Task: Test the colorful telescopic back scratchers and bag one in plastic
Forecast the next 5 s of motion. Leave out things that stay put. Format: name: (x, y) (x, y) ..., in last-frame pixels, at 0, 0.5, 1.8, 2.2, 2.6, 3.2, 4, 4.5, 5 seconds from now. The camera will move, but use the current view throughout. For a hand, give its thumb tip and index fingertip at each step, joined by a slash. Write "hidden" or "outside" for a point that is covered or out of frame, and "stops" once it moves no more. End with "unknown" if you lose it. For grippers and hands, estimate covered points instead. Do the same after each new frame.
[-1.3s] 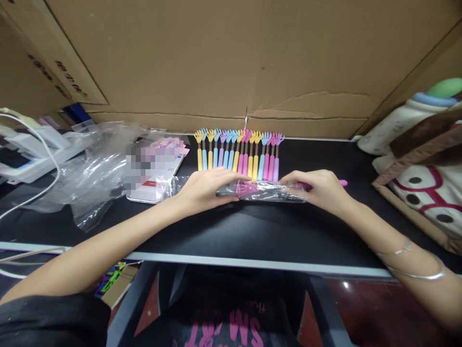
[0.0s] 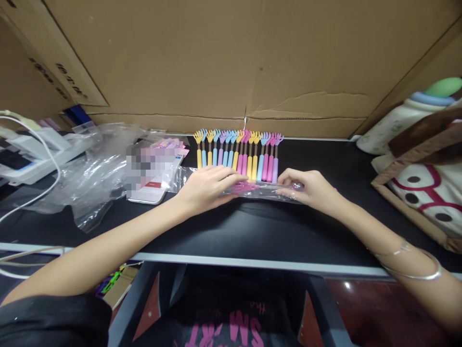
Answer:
pink telescopic back scratcher: (274, 187) (275, 188) (262, 182) (265, 184) (274, 175) (265, 186) (262, 174) (258, 178) (261, 172)
clear plastic sleeve bag: (249, 190) (252, 192) (246, 183) (249, 187) (255, 178) (261, 190) (265, 175) (263, 178) (269, 171)
left hand: (238, 192)/(244, 179) (238, 192)/(245, 180) (232, 185)/(239, 174) (236, 190)/(244, 174) (228, 182)/(236, 163) (225, 186)/(238, 174) (224, 183)/(232, 171) (227, 187)/(234, 174) (231, 180)/(233, 169)
right hand: (278, 191)/(280, 187) (283, 192)/(281, 189) (288, 186)/(293, 187) (282, 187)/(285, 188) (298, 176)/(299, 177) (285, 192)/(283, 184) (307, 161)/(283, 166) (298, 173)/(275, 177) (305, 159)/(292, 163)

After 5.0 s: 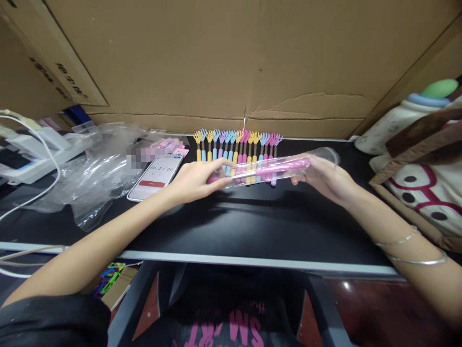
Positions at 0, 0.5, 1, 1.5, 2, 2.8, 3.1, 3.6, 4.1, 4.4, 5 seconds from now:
pink telescopic back scratcher: (260, 172) (265, 167) (263, 166) (262, 169) (261, 167) (267, 160) (275, 149) (278, 159) (258, 183) (257, 185) (258, 179)
clear plastic sleeve bag: (269, 171) (273, 166) (266, 166) (266, 168) (265, 166) (277, 156) (283, 144) (276, 158) (261, 183) (260, 183) (262, 176)
left hand: (231, 179)/(232, 169) (226, 172)/(225, 166) (227, 176)/(219, 176) (228, 185)/(223, 181) (229, 185)/(223, 186) (233, 171)/(226, 167) (238, 153)/(231, 150) (250, 138)/(248, 136) (252, 159)/(255, 149) (253, 183)/(258, 180) (258, 217)/(255, 212)
right hand: (304, 158)/(291, 163) (311, 152)/(302, 158) (308, 153)/(295, 159) (306, 155)/(296, 159) (300, 165)/(293, 155) (320, 146)/(296, 146) (329, 143)/(305, 145) (299, 176)/(294, 177) (268, 206)/(267, 204) (267, 207)/(263, 205) (265, 210)/(264, 209)

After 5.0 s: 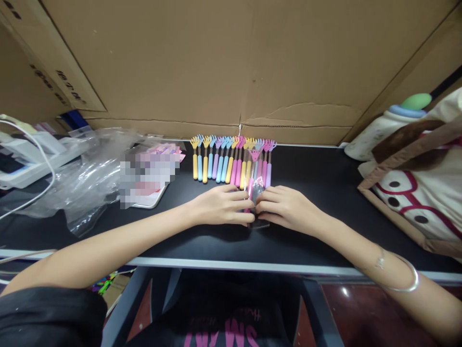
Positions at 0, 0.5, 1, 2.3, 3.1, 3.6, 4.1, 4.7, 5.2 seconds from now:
left hand: (251, 221)/(249, 215) (246, 211)/(245, 214) (245, 211)/(246, 212) (246, 209)/(241, 209) (248, 201)/(247, 197) (247, 199)/(246, 196) (245, 199)/(244, 199) (239, 198)/(246, 196) (242, 197)/(247, 194)
right hand: (259, 214)/(258, 213) (260, 215)/(259, 214) (260, 215)/(259, 216) (260, 211)/(259, 211) (256, 201)/(259, 206) (254, 201)/(263, 205) (258, 200)/(252, 200) (265, 201)/(253, 201) (265, 201)/(254, 199)

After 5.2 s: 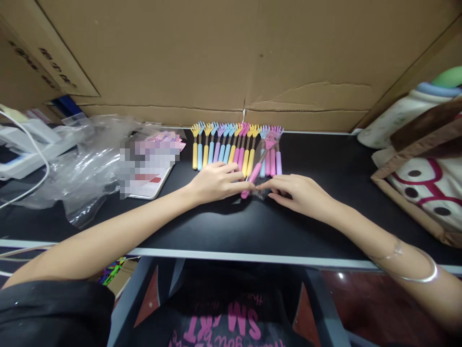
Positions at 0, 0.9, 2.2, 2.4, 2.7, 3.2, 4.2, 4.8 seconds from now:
pink telescopic back scratcher: (257, 169) (252, 153) (246, 144) (248, 141) (253, 143) (255, 150) (259, 154) (256, 156)
clear plastic sleeve bag: (263, 161) (258, 146) (249, 124) (252, 120) (259, 125) (263, 133) (269, 130) (267, 137)
left hand: (247, 187)/(252, 185) (238, 171)/(252, 173) (254, 183)/(246, 167) (252, 181)/(244, 166) (253, 186)/(246, 169) (253, 184)/(247, 171) (254, 186)/(250, 175) (253, 184)/(246, 172)
right hand: (271, 192)/(259, 189) (257, 171)/(256, 163) (254, 179)/(261, 165) (255, 177)/(269, 165) (252, 179)/(260, 172) (252, 178)/(260, 174) (259, 177)/(258, 178) (258, 178)/(260, 181)

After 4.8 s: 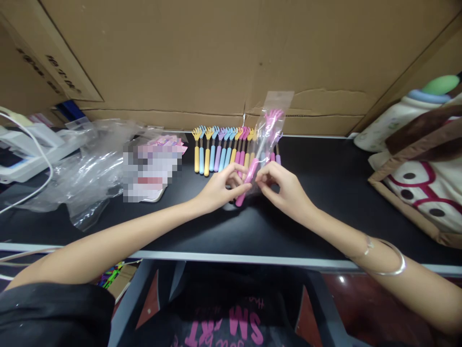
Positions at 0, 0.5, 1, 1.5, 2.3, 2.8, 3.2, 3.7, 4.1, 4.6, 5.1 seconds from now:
pink telescopic back scratcher: (256, 160) (260, 160) (263, 170) (268, 164) (255, 174) (253, 174) (253, 174) (264, 162) (303, 153) (313, 163) (313, 165)
clear plastic sleeve bag: (266, 142) (269, 147) (267, 157) (275, 149) (253, 164) (250, 163) (250, 164) (260, 152) (296, 141) (306, 154) (303, 158)
left hand: (254, 187)/(247, 175) (249, 175)/(254, 171) (252, 189)/(264, 175) (250, 191)/(261, 177) (246, 188)/(252, 188) (246, 190)/(252, 189) (244, 188)/(253, 189) (237, 177)/(248, 165) (238, 184)/(249, 180) (239, 183)/(249, 181) (239, 183)/(247, 185)
right hand: (258, 181)/(261, 184) (254, 184)/(253, 179) (256, 181)/(248, 180) (257, 183)/(250, 173) (252, 187)/(252, 171) (253, 188)/(251, 172) (254, 188)/(251, 172) (267, 175)/(263, 158) (306, 161)/(298, 148) (320, 173)/(312, 160) (317, 173)/(310, 163)

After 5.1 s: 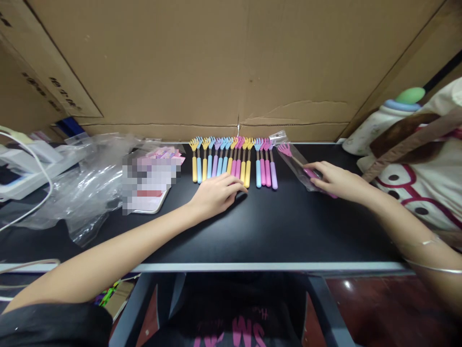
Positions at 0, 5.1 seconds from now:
right hand: (310, 178)/(303, 168) (252, 305)/(255, 313)

